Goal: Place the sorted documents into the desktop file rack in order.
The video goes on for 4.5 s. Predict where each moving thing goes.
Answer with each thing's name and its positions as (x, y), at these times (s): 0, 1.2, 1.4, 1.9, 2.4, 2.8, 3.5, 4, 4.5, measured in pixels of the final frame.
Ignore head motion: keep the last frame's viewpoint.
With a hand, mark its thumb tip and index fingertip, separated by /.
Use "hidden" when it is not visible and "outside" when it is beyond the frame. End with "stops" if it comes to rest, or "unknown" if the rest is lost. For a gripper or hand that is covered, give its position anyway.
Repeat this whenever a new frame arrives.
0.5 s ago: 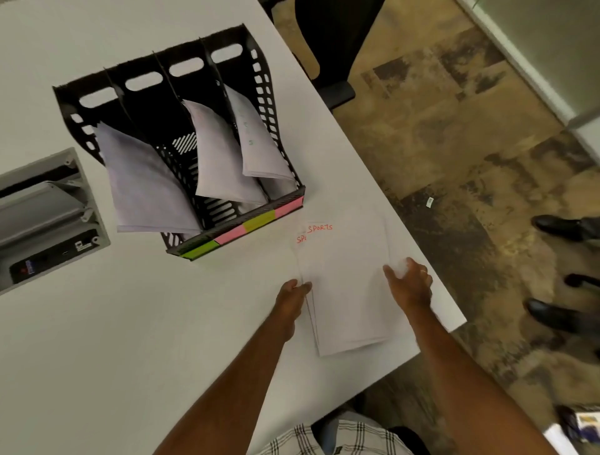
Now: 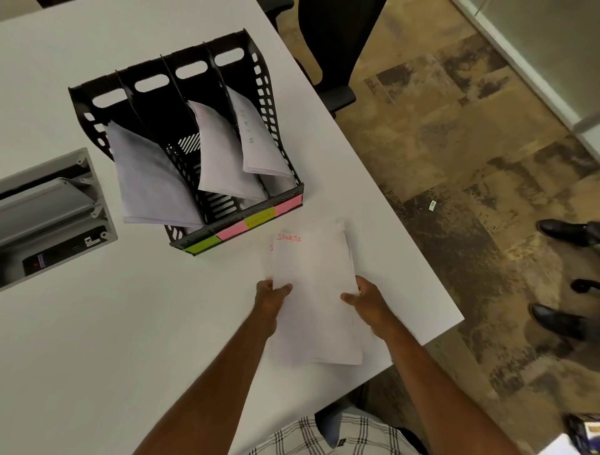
stack of white papers labeled SPORTS: (316, 296) (292, 264) (302, 269) (289, 263) (250, 251) (176, 128) (173, 161) (180, 166) (192, 171)
left hand: (291, 286)/(278, 283) (263, 274)/(256, 257) (266, 279)/(264, 263) (256, 270)/(259, 260) (178, 256)/(178, 243) (195, 262)/(178, 234) stops
right hand: (342, 295)/(342, 281) (320, 272)/(318, 260) (326, 273)/(326, 267) (317, 273)/(308, 261) (302, 265)/(284, 239) (224, 171)/(228, 135) (203, 206)/(202, 177) (205, 195)/(206, 170) (207, 207)/(215, 184)

